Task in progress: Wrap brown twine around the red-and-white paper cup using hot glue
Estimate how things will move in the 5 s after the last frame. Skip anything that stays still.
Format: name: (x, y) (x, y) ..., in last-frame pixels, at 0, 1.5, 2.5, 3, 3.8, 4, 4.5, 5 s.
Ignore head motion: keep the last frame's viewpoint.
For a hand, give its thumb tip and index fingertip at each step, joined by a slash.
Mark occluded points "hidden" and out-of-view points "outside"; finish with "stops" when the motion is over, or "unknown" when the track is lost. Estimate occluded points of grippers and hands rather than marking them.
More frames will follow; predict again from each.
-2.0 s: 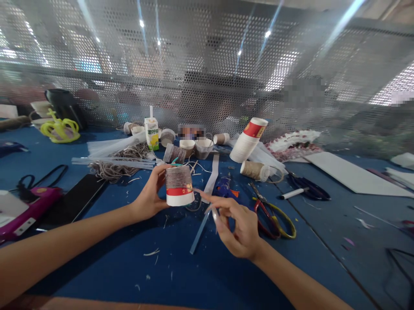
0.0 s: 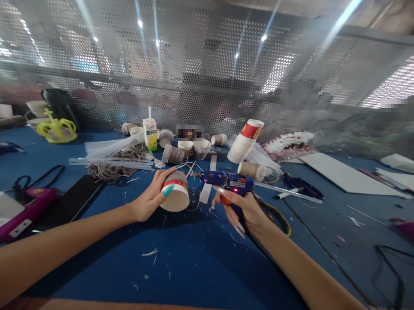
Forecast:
twine-wrapped red-and-white paper cup: (175, 191) (177, 189) (182, 188) (180, 185) stops
blue hot glue gun: (230, 183) (223, 196) (227, 197) (232, 192) (227, 185) (228, 184) (231, 197) (233, 195)
left hand: (169, 191)/(175, 167) (175, 207)/(173, 172) (178, 205)/(175, 172) (177, 204)/(171, 172) (175, 203)/(168, 169) (174, 204)/(168, 171) stops
right hand: (220, 188)/(217, 201) (207, 204)/(212, 211) (211, 202)/(215, 207) (214, 198)/(221, 205) (212, 193)/(230, 193) (214, 188)/(227, 191) (211, 200)/(215, 207) (212, 198)/(225, 210)

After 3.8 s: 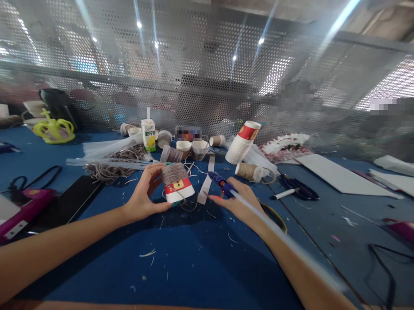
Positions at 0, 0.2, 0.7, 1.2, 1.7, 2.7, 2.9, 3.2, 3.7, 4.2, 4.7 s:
twine-wrapped red-and-white paper cup: (177, 183) (177, 184) (177, 184) (178, 185) (177, 184) (175, 186) (175, 186) (178, 185) (180, 191) stops
blue hot glue gun: (224, 185) (225, 184) (228, 197) (230, 195) (223, 188) (226, 189) stops
left hand: (173, 203)/(166, 169) (172, 204)/(166, 172) (172, 203)/(166, 173) (172, 204)/(165, 174) (171, 204)/(164, 172) (172, 201)/(172, 168) (171, 203)/(171, 168) (172, 204)/(169, 170) (172, 208)/(175, 175) (172, 207)/(168, 172) (172, 208)/(171, 174)
right hand: (210, 193)/(227, 193) (212, 189)/(225, 192) (208, 201)/(213, 207) (209, 199)/(222, 210) (211, 193)/(220, 198) (198, 218)/(198, 212) (203, 204)/(205, 205) (218, 186)/(221, 186) (199, 220)/(195, 216) (211, 194)/(211, 197) (217, 196)/(216, 192)

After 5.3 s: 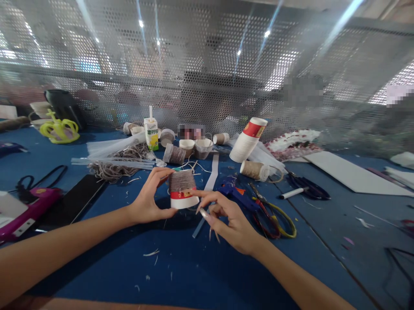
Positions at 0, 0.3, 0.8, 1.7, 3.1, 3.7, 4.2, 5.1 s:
twine-wrapped red-and-white paper cup: (183, 189) (180, 185) (182, 190) (191, 197) (179, 179) (179, 182) (181, 185) (179, 182)
blue hot glue gun: (232, 190) (232, 190) (232, 190) (232, 190) (249, 170) (221, 196) (222, 199) (228, 194)
left hand: (176, 205)/(176, 173) (173, 206)/(168, 170) (174, 215)/(169, 177) (180, 213)/(177, 170) (170, 194)/(167, 164) (171, 198)/(172, 166) (173, 201)/(174, 168) (172, 199)/(170, 167)
right hand: (204, 213)/(202, 211) (214, 198)/(213, 198) (218, 186)/(225, 177) (197, 215)/(205, 173) (235, 170)/(240, 172) (206, 204)/(209, 203) (207, 203)/(214, 208) (216, 204)/(217, 208)

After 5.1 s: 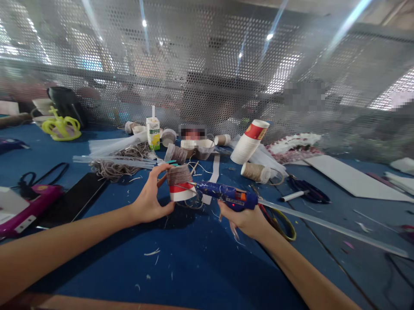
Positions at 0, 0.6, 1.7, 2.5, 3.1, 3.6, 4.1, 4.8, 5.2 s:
twine-wrapped red-and-white paper cup: (181, 183) (180, 182) (182, 184) (183, 187) (183, 187) (184, 190) (184, 189) (190, 197) (190, 202)
blue hot glue gun: (230, 195) (232, 191) (223, 190) stops
left hand: (173, 199)/(172, 167) (173, 200)/(169, 167) (176, 200)/(174, 167) (175, 202)/(175, 168) (175, 204)/(174, 170) (172, 209)/(169, 172) (175, 204)/(176, 171) (177, 217)/(177, 177) (181, 224)/(181, 176)
right hand: (217, 206)/(219, 209) (223, 204)/(220, 207) (198, 235)/(201, 219) (223, 189)/(220, 195) (216, 198)/(210, 208) (224, 179)/(222, 192) (208, 213)/(203, 218) (199, 227)/(210, 173) (200, 216)/(207, 180)

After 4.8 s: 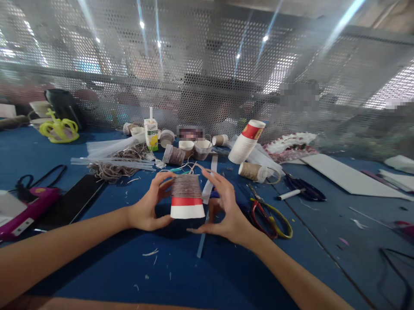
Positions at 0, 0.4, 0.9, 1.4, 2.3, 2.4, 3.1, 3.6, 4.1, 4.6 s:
twine-wrapped red-and-white paper cup: (187, 196) (188, 202) (182, 187) (178, 181) stops
blue hot glue gun: (218, 190) (218, 190) (218, 190) (218, 190) (250, 173) (247, 180) (223, 198) (224, 198) (226, 196) (228, 194)
left hand: (175, 217)/(174, 177) (179, 224)/(178, 177) (180, 206)/(172, 170) (174, 195)/(168, 165) (171, 195)/(169, 165) (171, 195)/(168, 166) (172, 197)/(172, 168) (172, 198)/(173, 168) (172, 197)/(170, 166) (171, 197)/(168, 166)
right hand: (196, 226)/(207, 173) (197, 216)/(204, 180) (201, 217)/(204, 191) (216, 198)/(220, 194) (244, 177)/(234, 186) (234, 184)/(227, 193) (204, 205)/(210, 216) (205, 205)/(215, 219) (208, 203)/(214, 211) (209, 204)/(225, 215)

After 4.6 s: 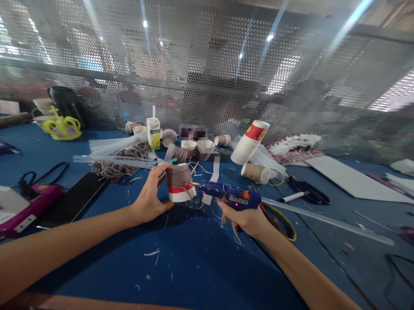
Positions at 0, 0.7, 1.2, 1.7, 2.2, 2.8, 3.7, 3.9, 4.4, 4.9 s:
twine-wrapped red-and-white paper cup: (180, 183) (181, 185) (178, 186) (180, 186) (181, 187) (181, 188) (187, 198) (189, 206) (183, 191) (183, 192)
blue hot glue gun: (233, 195) (230, 191) (224, 192) (222, 188) stops
left hand: (173, 197)/(171, 166) (175, 199)/(170, 166) (173, 198)/(174, 166) (175, 200)/(174, 166) (174, 202)/(173, 167) (174, 202)/(173, 167) (181, 218)/(178, 174) (183, 229)/(184, 178) (181, 207)/(180, 170) (178, 206)/(179, 171)
right hand: (212, 205)/(228, 217) (214, 198)/(226, 208) (220, 201)/(232, 179) (204, 225)/(196, 217) (218, 192)/(219, 194) (205, 210)/(204, 209) (201, 224)/(209, 176) (198, 224)/(202, 181) (208, 228)/(208, 213) (207, 212)/(208, 210)

